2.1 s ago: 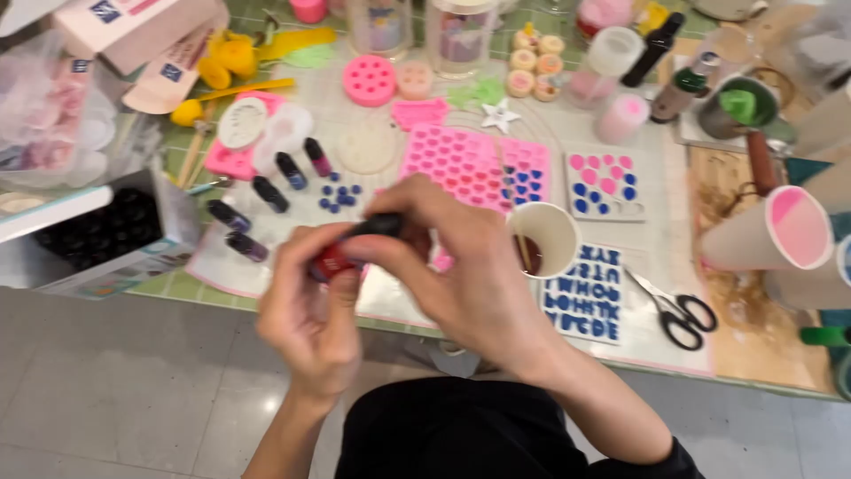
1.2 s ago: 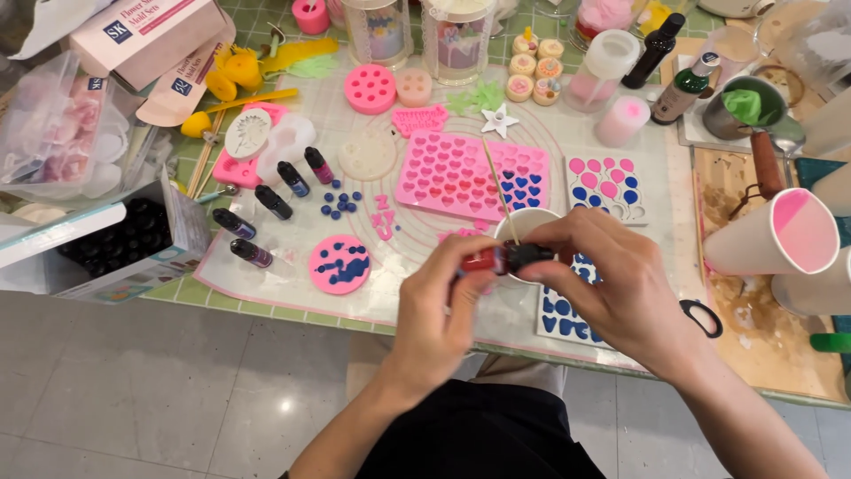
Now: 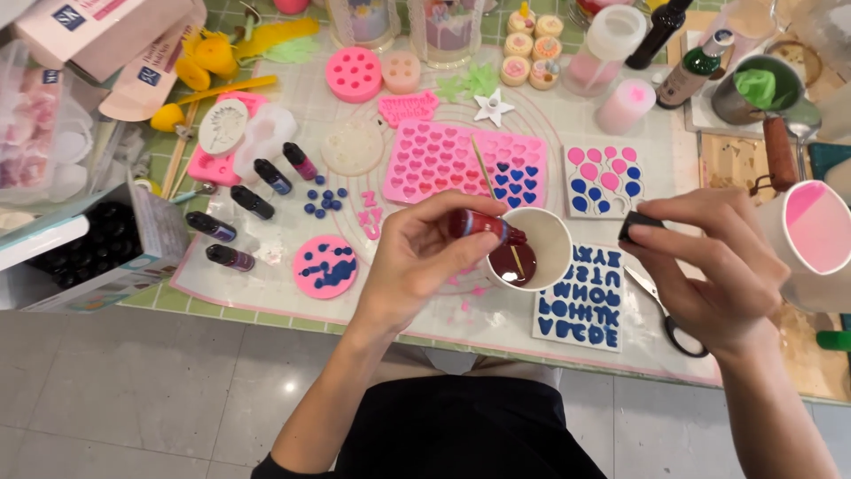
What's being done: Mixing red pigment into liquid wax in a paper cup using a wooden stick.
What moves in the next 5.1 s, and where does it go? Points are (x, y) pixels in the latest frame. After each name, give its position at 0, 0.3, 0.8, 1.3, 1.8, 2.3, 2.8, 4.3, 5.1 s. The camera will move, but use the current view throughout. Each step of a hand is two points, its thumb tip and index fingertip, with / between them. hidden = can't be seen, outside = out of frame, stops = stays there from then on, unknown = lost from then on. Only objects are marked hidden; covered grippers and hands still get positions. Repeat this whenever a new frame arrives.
red pigment bottle: (479, 226) (503, 219) (509, 218) (509, 216) (505, 219) (493, 217) (482, 233) (415, 290) (403, 310)
black bottle cap: (640, 229) (620, 232) (604, 230) (595, 229) (591, 231) (584, 242) (541, 238) (446, 300) (436, 306)
left hand: (491, 243)/(499, 213) (533, 239)/(518, 219) (538, 231)/(519, 217) (534, 224)/(519, 214) (532, 231)/(518, 218) (518, 227)/(510, 216) (459, 236)/(487, 217) (408, 300)/(421, 282) (406, 330)/(400, 300)
right hand: (624, 233)/(644, 226) (603, 241)/(629, 222) (584, 242)/(608, 218) (578, 242)/(601, 218) (575, 245)/(595, 219) (571, 261)/(590, 222) (540, 257)/(548, 221) (465, 312)/(438, 283) (450, 325)/(433, 291)

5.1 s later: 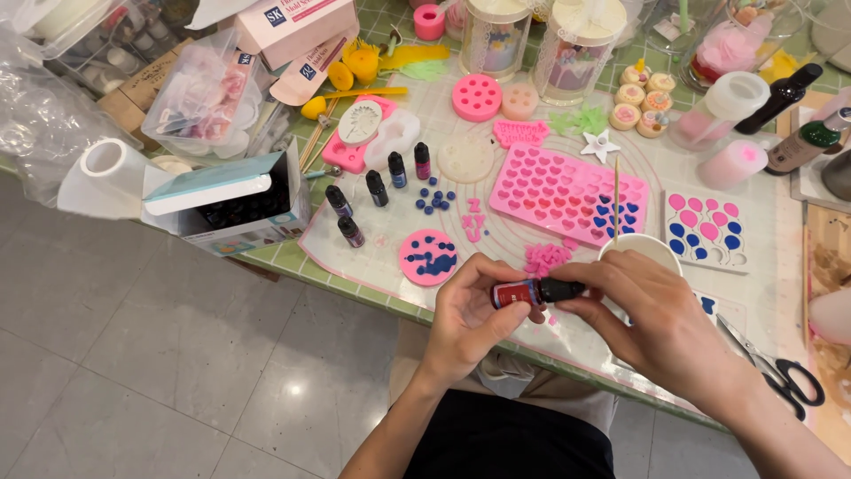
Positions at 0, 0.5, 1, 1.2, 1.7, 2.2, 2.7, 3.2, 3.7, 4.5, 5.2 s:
red pigment bottle: (515, 293) (432, 269) (414, 243) (407, 234) (391, 212) stops
black bottle cap: (560, 289) (451, 259) (420, 232) (409, 223) (383, 200) stops
white paper cup of red wax: (640, 255) (640, 255) (640, 255) (626, 275) (625, 291) (624, 298) (622, 298) (619, 296) (619, 296) (625, 298) (626, 299)
wooden stirring stick: (617, 202) (617, 202) (617, 202) (617, 202) (608, 254) (600, 291) (601, 286) (592, 276) (592, 289) (614, 304) (614, 301)
left hand: (520, 309)/(516, 282) (453, 282)/(451, 250) (390, 222)/(373, 191) (384, 227)/(371, 192) (624, 254)/(617, 229) (602, 294)/(602, 286) (599, 302)/(599, 294) (597, 290)/(594, 286) (603, 296)/(606, 290) (629, 311)/(625, 298) (631, 309)/(625, 297)
right hand: (567, 311)/(562, 274) (603, 318)/(615, 247) (619, 334)/(683, 214) (606, 323)/(659, 224) (611, 329)/(643, 256) (611, 337)/(633, 263) stops

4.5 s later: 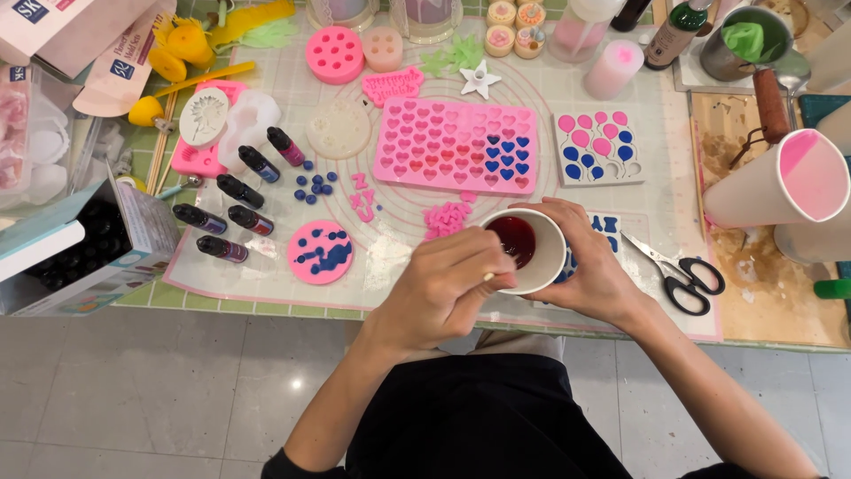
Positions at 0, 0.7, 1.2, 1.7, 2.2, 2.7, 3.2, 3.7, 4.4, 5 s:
white paper cup of red wax: (524, 250) (523, 253) (508, 261) (498, 252) (495, 250) (500, 252) (515, 246) (530, 238) stops
wooden stirring stick: (493, 273) (491, 271) (477, 271) (449, 270) (423, 280) (454, 268) (471, 262) (504, 242) (504, 228) (502, 216)
left hand: (509, 277)/(498, 267) (509, 275)/(497, 266) (491, 273)/(477, 268) (453, 268)/(445, 273) (446, 282)/(428, 280) (463, 272)/(459, 271) (477, 262)/(469, 259) (510, 247)/(501, 241) (519, 232)/(506, 230) (519, 220)/(509, 220)
right hand: (519, 292)/(526, 210) (517, 290)/(523, 213) (504, 293)/(508, 221) (502, 293)/(505, 214) (502, 291)/(505, 209) (504, 293)/(509, 213) (516, 287)/(524, 208) (516, 284)/(535, 201) stops

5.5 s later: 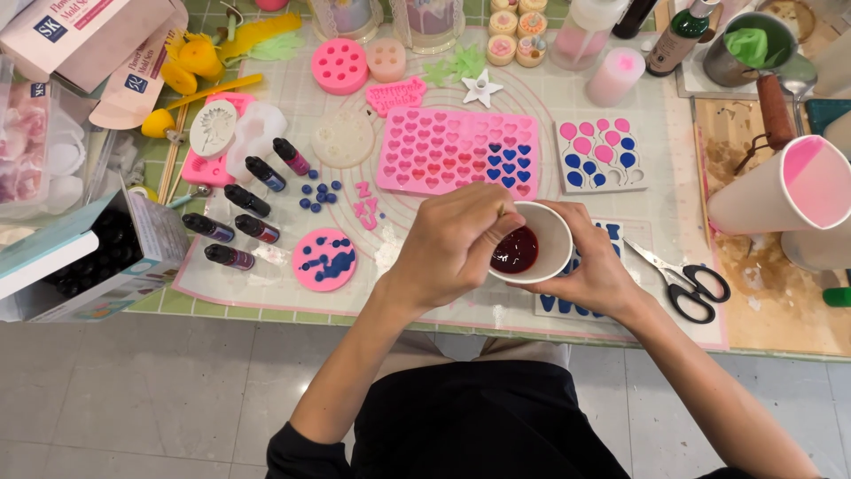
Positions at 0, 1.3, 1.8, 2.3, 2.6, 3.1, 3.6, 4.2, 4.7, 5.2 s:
red pigment bottle: (262, 232) (262, 232) (262, 232) (262, 232) (262, 232) (255, 232) (342, 255) (485, 236) (475, 216) (513, 228)
black bottle cap: (245, 222) (245, 222) (245, 222) (245, 222) (245, 222) (240, 225) (354, 246) (525, 212) (510, 207) (562, 221)
wooden stirring stick: (507, 220) hidden (469, 243) (452, 226) (413, 221) stops
left hand: (520, 225)/(510, 224) (522, 248)/(512, 240) (476, 224)/(473, 232) (481, 226)/(472, 173) (288, 263)/(278, 248) (266, 239)/(219, 221) (371, 253)/(342, 232) (504, 250)/(488, 212) (472, 217)/(487, 200) (500, 203)/(512, 199)
right hand: (520, 287)/(533, 204) (520, 287)/(525, 210) (516, 285)/(522, 208) (515, 280)/(537, 186) (521, 285)/(547, 177) (610, 269)/(620, 161) (550, 226)/(554, 188) (525, 227)/(522, 198) (538, 236)/(520, 215) (566, 225)/(577, 212)

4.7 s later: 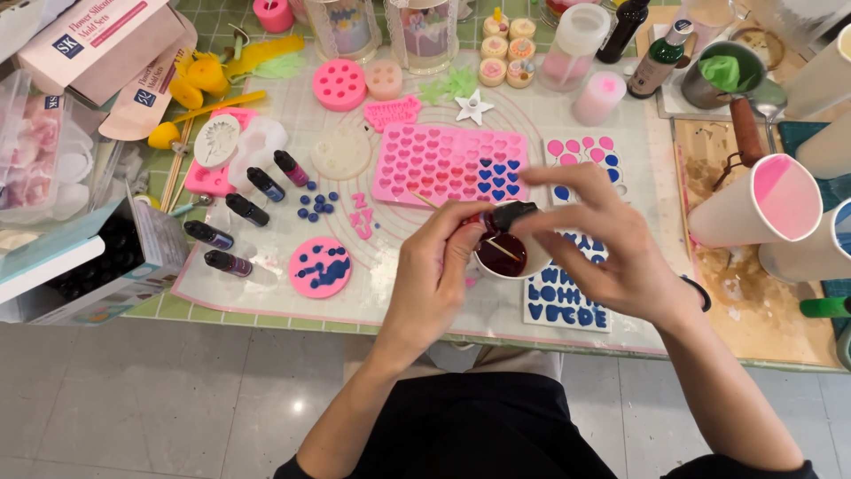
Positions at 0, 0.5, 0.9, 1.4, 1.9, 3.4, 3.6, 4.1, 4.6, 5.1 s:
red pigment bottle: (479, 226) (516, 237) (517, 197) (535, 203) (533, 201) (531, 195) (522, 190) (500, 213) (443, 246) (404, 304)
black bottle cap: (513, 216) (562, 229) (620, 192) (598, 208) (593, 211) (582, 215) (572, 213) (550, 216) (490, 240) (434, 292)
left hand: (477, 225)/(491, 210) (504, 211)/(514, 208) (541, 216)/(538, 191) (567, 227)/(535, 206) (561, 218)/(529, 206) (560, 211)/(524, 203) (548, 203)/(533, 187) (504, 223)/(507, 195) (446, 260)/(448, 227) (421, 319)/(401, 292)
right hand: (539, 243)/(522, 222) (566, 233)/(575, 220) (611, 206)/(633, 177) (592, 222)/(608, 194) (588, 226)/(602, 196) (578, 232)/(591, 203) (570, 234)/(584, 201) (550, 231)/(554, 204) (544, 243)/(526, 166) (448, 314)/(429, 274)

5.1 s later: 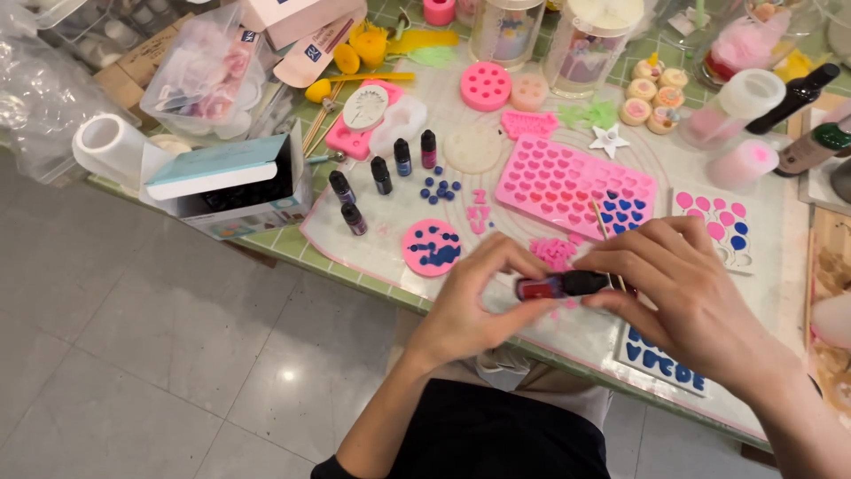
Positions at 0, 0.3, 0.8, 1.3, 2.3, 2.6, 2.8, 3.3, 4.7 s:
red pigment bottle: (539, 287) (392, 209) (396, 206) stops
black bottle cap: (584, 282) (400, 200) (398, 195) stops
white paper cup of red wax: (641, 281) (641, 281) (635, 274) (627, 289) (627, 291) (623, 291) stops
wooden stirring stick: (606, 239) (606, 239) (606, 239) (598, 263) (611, 284) (621, 297) (619, 290) (618, 290) (611, 265)
left hand: (551, 306)/(540, 275) (410, 212)/(394, 193) (397, 212)/(369, 170) (620, 268)/(616, 259) (623, 297)/(631, 289) (627, 298)/(634, 290) (631, 297)/(635, 287) (624, 298)/(632, 288) (633, 276)/(623, 271)
right hand: (588, 307)/(585, 264) (674, 294)/(723, 183) (612, 322)/(655, 230) (609, 324)/(647, 256) (610, 331)/(642, 261) (607, 331)/(637, 260) (606, 330)/(636, 262) (606, 327)/(639, 259) (607, 336)/(641, 264)

